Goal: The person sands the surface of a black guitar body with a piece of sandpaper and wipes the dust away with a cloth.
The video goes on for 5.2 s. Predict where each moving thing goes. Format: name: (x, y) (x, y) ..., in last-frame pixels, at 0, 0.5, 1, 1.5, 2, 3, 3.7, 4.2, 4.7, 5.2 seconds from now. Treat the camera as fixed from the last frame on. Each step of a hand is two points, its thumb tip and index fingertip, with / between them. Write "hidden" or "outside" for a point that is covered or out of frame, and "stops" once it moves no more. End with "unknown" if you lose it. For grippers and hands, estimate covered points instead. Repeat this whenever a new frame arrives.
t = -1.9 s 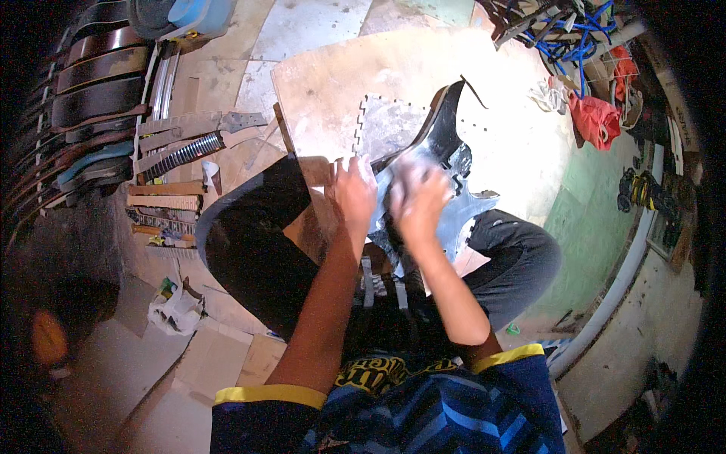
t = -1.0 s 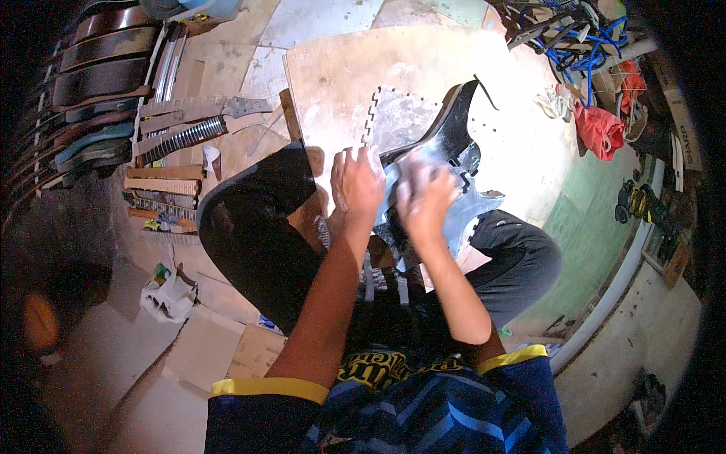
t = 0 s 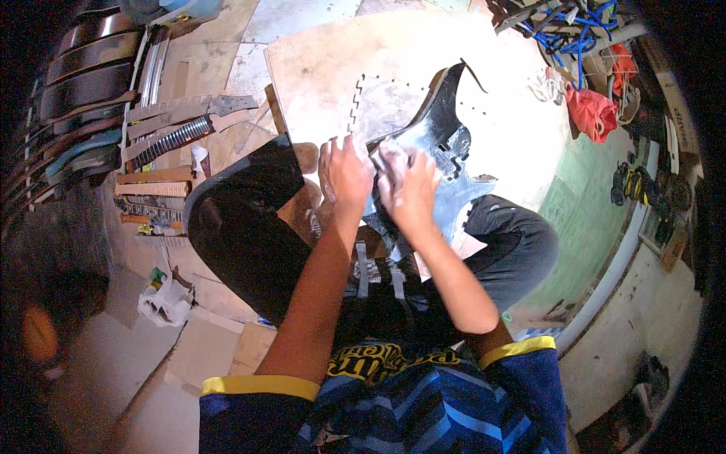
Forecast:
sandpaper block: (388, 158) (413, 138) (418, 135) (384, 157) (452, 127) (434, 161) (435, 140) (450, 85) (461, 68) (454, 83)
left hand: (361, 147)/(348, 135) (361, 156)/(349, 136) (362, 153)/(351, 136) (359, 152)/(349, 136) (373, 147)/(355, 135) (377, 141)/(364, 133) (385, 156)/(360, 142) stops
right hand: (393, 170)/(399, 142) (406, 156)/(415, 131) (406, 157)/(414, 133) (391, 167)/(392, 142) (440, 139)/(455, 118) (430, 174)/(449, 148) (428, 154)/(431, 131) (445, 100)/(453, 84) (456, 73)/(461, 56) (445, 97)/(452, 80)

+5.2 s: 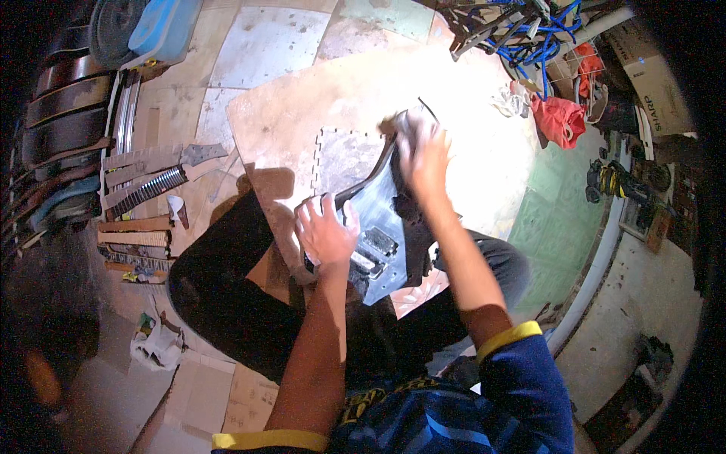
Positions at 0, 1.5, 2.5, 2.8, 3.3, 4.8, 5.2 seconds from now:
sandpaper block: (410, 125) (389, 185) (414, 116) (392, 171) (401, 136) (484, 189) (451, 175)
left hand: (346, 204)/(326, 196) (345, 206)/(326, 198) (343, 204)/(327, 200) (340, 207)/(325, 202) (342, 205)/(324, 199) (402, 117)/(386, 80) (367, 225)/(345, 186)
right hand: (402, 140)/(408, 121) (386, 192)/(384, 170) (407, 127)/(411, 106) (388, 185)/(389, 166) (395, 154)/(396, 131) (473, 194)/(485, 177) (441, 181)/(453, 170)

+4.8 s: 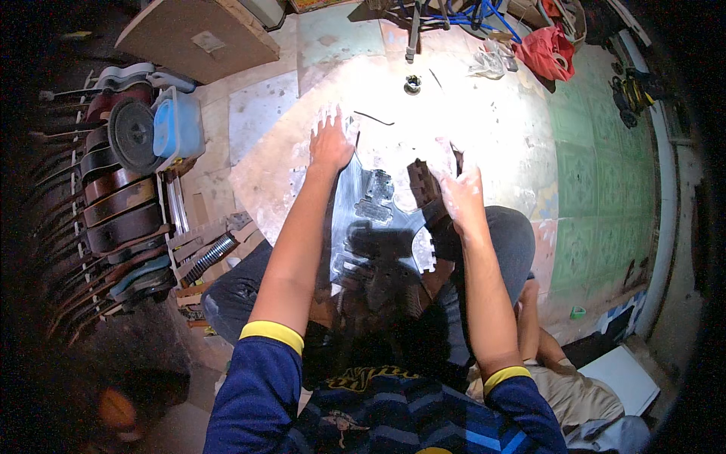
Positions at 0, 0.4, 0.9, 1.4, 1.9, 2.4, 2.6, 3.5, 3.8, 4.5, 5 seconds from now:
black electric guitar body: (372, 221) (370, 228) (360, 227) (358, 228) (353, 227) stops
sandpaper block: (444, 159) (424, 161) (424, 198) (406, 133) (392, 158) (360, 200) (402, 131) (401, 144) (403, 139) (370, 198) (399, 160)
left hand: (361, 130)/(336, 107) (366, 236)/(330, 207) (339, 228)/(312, 192) (339, 206)/(308, 190) (333, 209)/(309, 197) (331, 208)/(309, 197) (330, 207)/(308, 196) (335, 209)/(311, 193) (336, 210)/(311, 193) stops
right hand: (433, 168)/(441, 146) (415, 171)/(427, 155) (418, 201)/(423, 183) (404, 146)/(404, 124) (390, 171)/(386, 148) (366, 208)/(357, 189) (400, 142)/(398, 123) (399, 153)/(399, 134) (402, 148)/(402, 128) (379, 205)/(374, 187) (395, 169)/(396, 150)

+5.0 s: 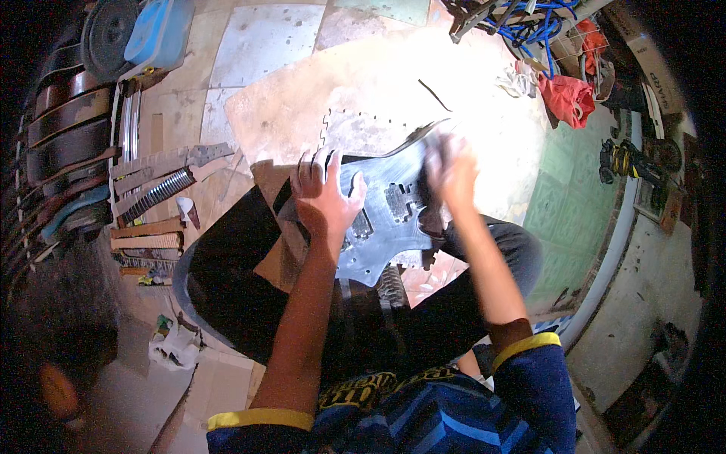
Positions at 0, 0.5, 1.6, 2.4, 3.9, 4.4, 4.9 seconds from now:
sandpaper block: (439, 149) (465, 122) (409, 171) (411, 183) (427, 177) (427, 140) (423, 138)
right hand: (432, 156)/(439, 138) (462, 125)/(474, 113) (404, 184)/(408, 166) (413, 193)/(418, 175) (423, 190)/(431, 169) (425, 154)/(434, 134) (418, 151)/(429, 131)

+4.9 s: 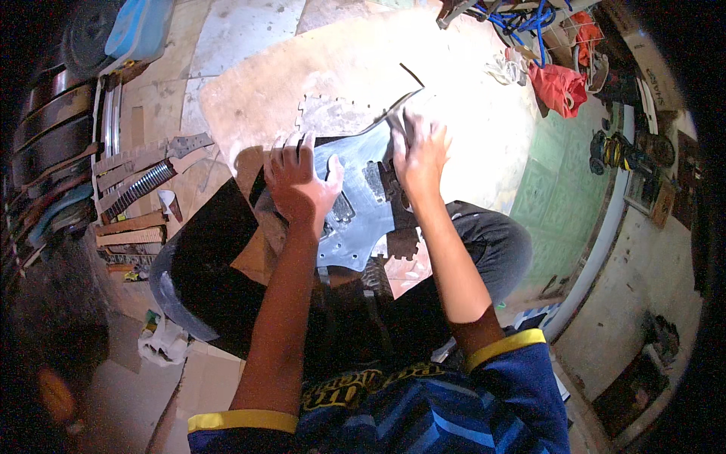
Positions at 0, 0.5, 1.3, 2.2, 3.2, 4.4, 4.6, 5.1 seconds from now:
black electric guitar body: (354, 193) (354, 195) (354, 195) (361, 219) stops
sandpaper block: (404, 123) (402, 158) (441, 172) (384, 191) (397, 180) (404, 146) (403, 164) (403, 167)
left hand: (331, 162)/(308, 139) (333, 163)/(310, 137) (332, 166)/(301, 143) (346, 187)/(312, 184) stops
right hand: (399, 136)/(410, 115) (398, 166)/(408, 144) (429, 177)/(447, 156) (387, 206)/(388, 182) (400, 187)/(410, 161) (401, 170)/(406, 140) (402, 184)/(406, 155) (402, 181)/(404, 154)

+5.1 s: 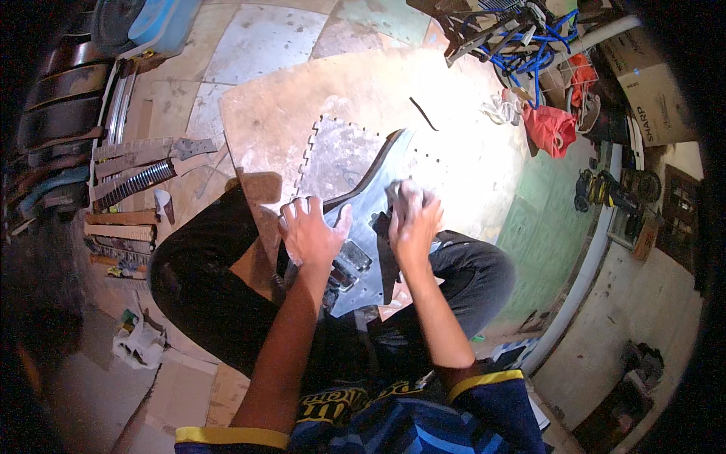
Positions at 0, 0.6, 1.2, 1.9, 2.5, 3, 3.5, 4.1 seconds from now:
sandpaper block: (402, 194) (404, 203) (423, 157) (443, 222) (411, 192) (405, 176) (387, 207) (403, 167)
left hand: (345, 209)/(313, 202) (345, 208)/(314, 203) (346, 208)/(319, 187) (393, 221)/(387, 183) (345, 213)/(326, 190) (344, 213)/(329, 197) stops
right hand: (399, 207)/(404, 182) (399, 213)/(404, 188) (420, 167)/(435, 145) (432, 227)/(452, 208) (409, 200)/(421, 174) (396, 195)/(403, 169) (385, 217)/(390, 193) (397, 186)/(404, 162)

